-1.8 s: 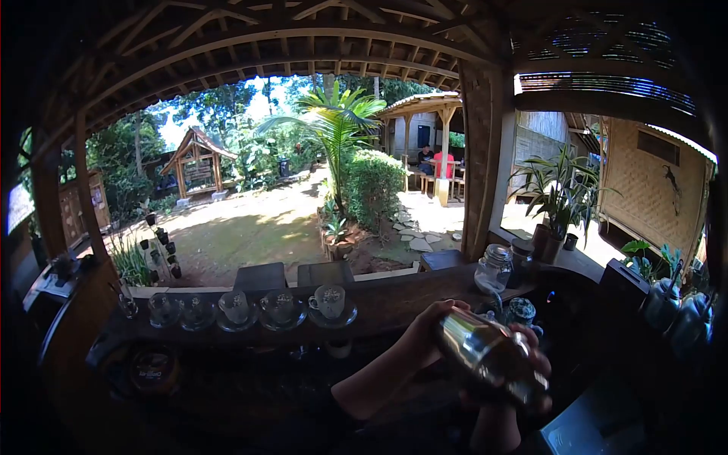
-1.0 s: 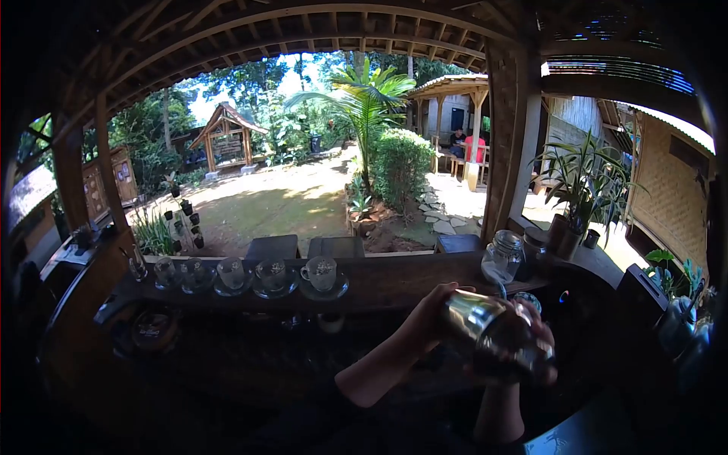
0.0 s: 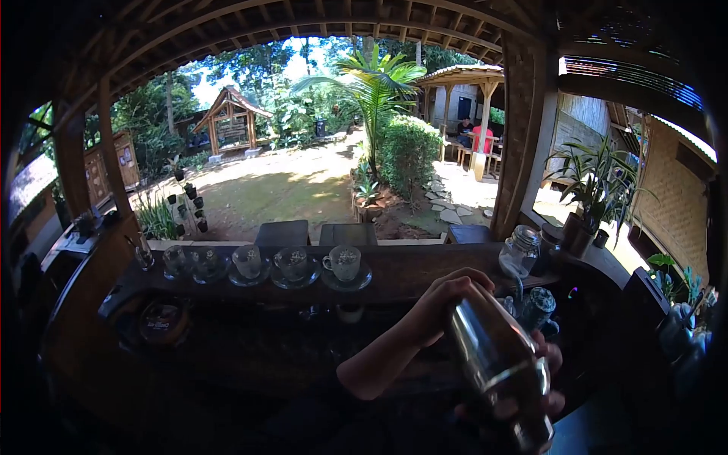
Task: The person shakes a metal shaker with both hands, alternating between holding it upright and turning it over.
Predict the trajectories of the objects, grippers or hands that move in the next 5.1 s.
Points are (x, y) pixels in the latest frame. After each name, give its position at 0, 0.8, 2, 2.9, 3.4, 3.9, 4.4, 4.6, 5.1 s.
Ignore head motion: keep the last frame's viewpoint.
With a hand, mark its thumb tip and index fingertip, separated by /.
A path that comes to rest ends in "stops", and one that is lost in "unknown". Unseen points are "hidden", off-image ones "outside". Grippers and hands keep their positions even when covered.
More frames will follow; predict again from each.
stainless steel cocktail shaker: (500, 361) (417, 380) (155, 320) (165, 374) (177, 344) (176, 327) (177, 352) (188, 333) (190, 323)
left hand: (463, 279)/(486, 286) (362, 283)/(406, 284) (166, 284)/(165, 279) (150, 310)/(160, 308) (173, 311)/(183, 304) (195, 315)/(187, 306) (179, 298)/(188, 295) (192, 297)/(200, 294) (196, 314)/(198, 304)
right hand: (482, 401)/(541, 391) (392, 337)/(499, 313) (161, 352)/(131, 339) (181, 413)/(166, 429) (178, 378)/(157, 377) (169, 357)/(144, 345) (184, 392)/(160, 404) (190, 360)/(166, 359) (189, 357)/(170, 334)

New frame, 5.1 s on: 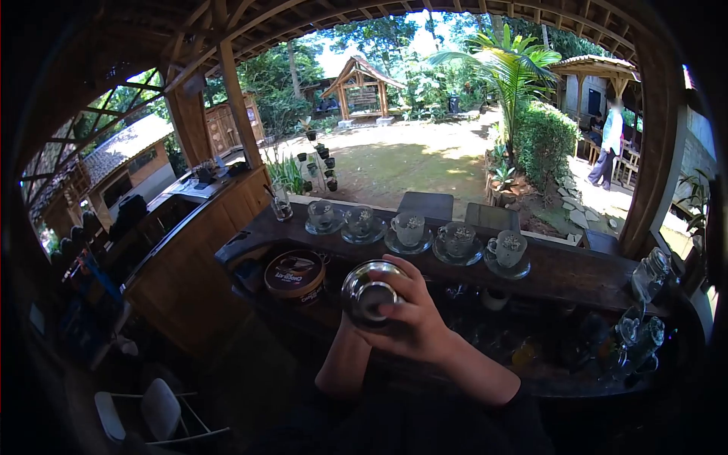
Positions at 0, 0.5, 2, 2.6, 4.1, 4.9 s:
stainless steel cocktail shaker: (373, 292) (367, 351) (372, 292) (339, 327) (415, 291) (369, 292)
left hand: (369, 281)/(377, 271) (360, 282)/(379, 275) (363, 275)/(378, 271) (352, 259)/(370, 258) (377, 275)/(395, 269) (353, 267)/(366, 256)
right hand: (367, 332)/(373, 310) (369, 399)/(357, 427) (359, 329)/(360, 304) (341, 373)/(317, 371) (404, 345)/(418, 321) (364, 351)/(355, 344)

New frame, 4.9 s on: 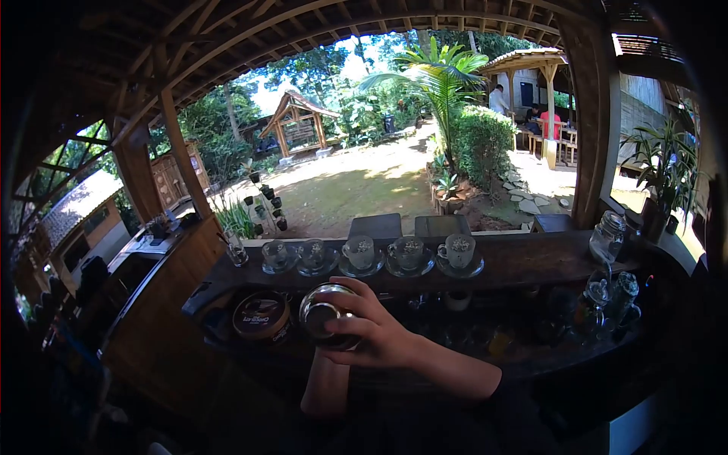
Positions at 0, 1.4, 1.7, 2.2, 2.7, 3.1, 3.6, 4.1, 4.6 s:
stainless steel cocktail shaker: (330, 314) (309, 350) (337, 312) (351, 351) (371, 332) (374, 338) (343, 307) (317, 306) (275, 338)
left hand: (312, 295)/(322, 283) (317, 285)/(331, 284) (334, 278)/(348, 280) (350, 276)/(362, 278) (353, 280)/(367, 273) (353, 290)/(364, 283) (336, 297)/(345, 291) (299, 292)/(316, 285) (270, 287)/(283, 284)
right hand: (336, 365)/(324, 357) (312, 395)/(292, 411) (338, 351)/(325, 337) (360, 401)/(349, 420) (385, 379)/(386, 400) (389, 382)/(391, 378) (349, 348)/(347, 330) (308, 356)/(297, 327) (285, 379)/(260, 369)

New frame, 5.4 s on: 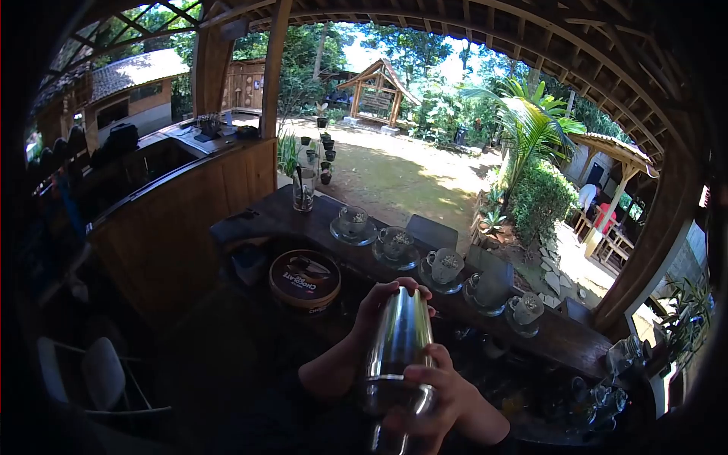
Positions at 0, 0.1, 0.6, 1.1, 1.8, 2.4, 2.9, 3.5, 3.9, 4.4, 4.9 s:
stainless steel cocktail shaker: (399, 364) (402, 345) (410, 313) (418, 327) (414, 324) (437, 413) (486, 434) (509, 382) (493, 374) (489, 367) (459, 369)
left hand: (392, 283)/(412, 284) (393, 284)/(414, 285) (386, 294)/(406, 297) (381, 308)/(402, 306) (392, 297)/(404, 296) (419, 318)/(446, 317) (466, 335)/(487, 343) (483, 352)/(499, 348) (469, 337)/(483, 334) (460, 325)/(479, 322) (448, 284)/(467, 292)
right hand: (390, 407)/(404, 411) (389, 395)/(404, 397) (388, 357)/(418, 345) (400, 373)/(451, 329) (400, 381)/(440, 378) outside outside (518, 421)/(541, 420) (515, 417)/(532, 427) (509, 411)/(535, 402) (461, 416)/(487, 430)

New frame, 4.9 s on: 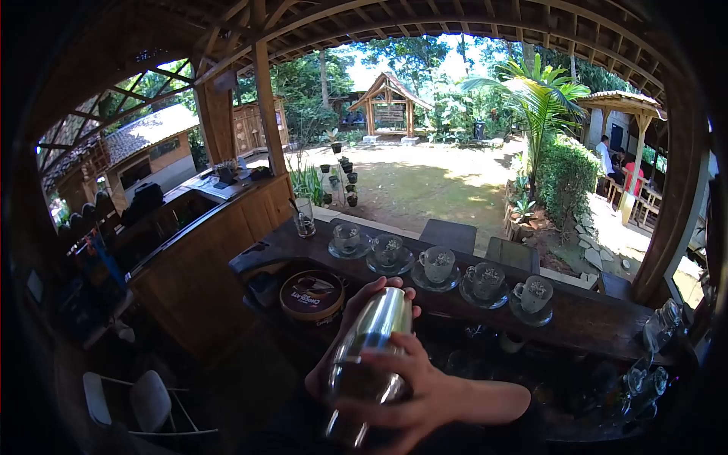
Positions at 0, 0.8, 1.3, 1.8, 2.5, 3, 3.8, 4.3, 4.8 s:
stainless steel cocktail shaker: (371, 359) (389, 372) (439, 356) (547, 348) (669, 395) (663, 402) hidden hidden hidden
left hand: (379, 279)/(402, 285) (386, 287)/(405, 291) (422, 310)/(436, 307) (518, 338)/(533, 328) (661, 346)/(664, 355) (658, 339)/(661, 354) (669, 340)/(672, 357) unknown
right hand: (365, 406)/(352, 417) (391, 414)/(376, 436) (452, 397)/(465, 408) (547, 393)/(580, 363) unknown

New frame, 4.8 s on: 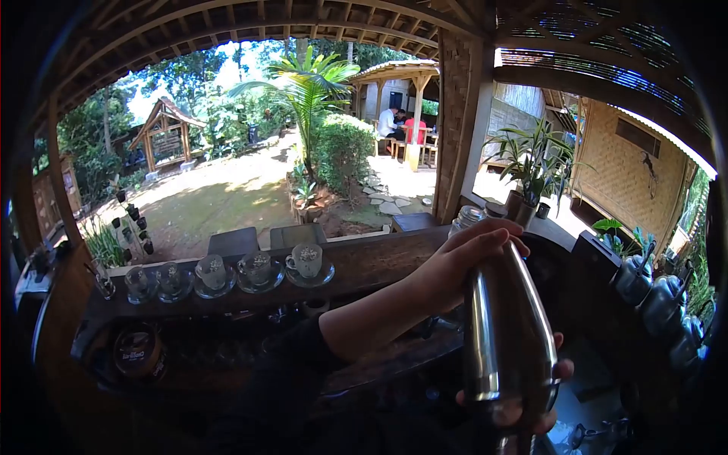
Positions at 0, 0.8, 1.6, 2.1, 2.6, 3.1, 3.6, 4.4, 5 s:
stainless steel cocktail shaker: (508, 344) (505, 312) (500, 305) (401, 329) (444, 324) (486, 283) (482, 291) (490, 327) (489, 323)
left hand: (499, 227)/(517, 237) (483, 225)/(496, 228) (479, 208)/(495, 217) (386, 216)/(417, 225) (429, 209)/(453, 218) (458, 209)/(470, 221) (456, 239)/(469, 247) (458, 237)/(477, 249) (474, 258)/(489, 261)
right hand: (529, 396)/(563, 312) (488, 354)/(528, 366) (502, 310)/(559, 269) (347, 375)/(427, 384) (404, 328)/(485, 323) (449, 319)/(535, 317) (443, 319)/(515, 325) (442, 364)/(537, 371) (441, 350)/(506, 365)

